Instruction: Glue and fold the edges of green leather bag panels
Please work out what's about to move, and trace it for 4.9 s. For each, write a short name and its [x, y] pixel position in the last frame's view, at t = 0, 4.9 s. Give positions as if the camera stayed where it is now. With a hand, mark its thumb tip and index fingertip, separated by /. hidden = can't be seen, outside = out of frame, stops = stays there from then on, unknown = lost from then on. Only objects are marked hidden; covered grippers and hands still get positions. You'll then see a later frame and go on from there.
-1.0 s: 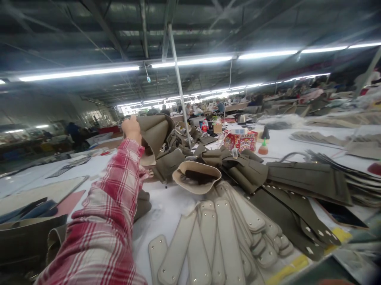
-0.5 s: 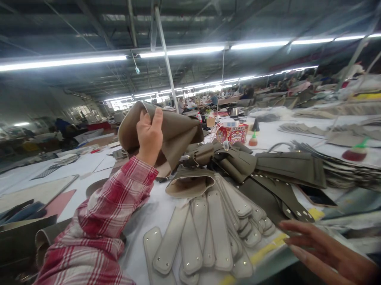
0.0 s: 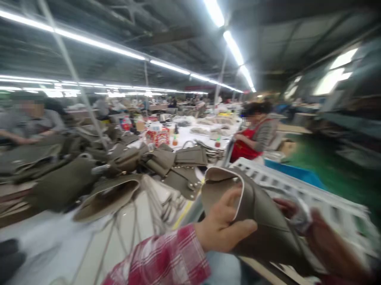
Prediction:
green leather bag body: [256, 220] outside
left hand: [261, 228]/[268, 228] [240, 242]/[246, 248]

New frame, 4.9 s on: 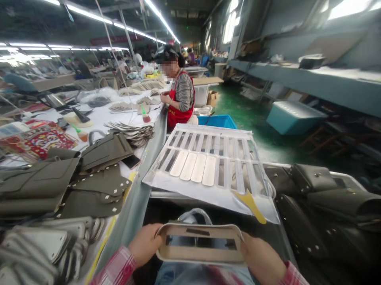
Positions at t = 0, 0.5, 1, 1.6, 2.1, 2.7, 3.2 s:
green leather bag body: [201, 241] [200, 234] [200, 229] stops
green leather insert with white oblong base: [210, 170] [210, 170] [210, 170] [215, 162] [231, 134] [177, 167] [209, 207]

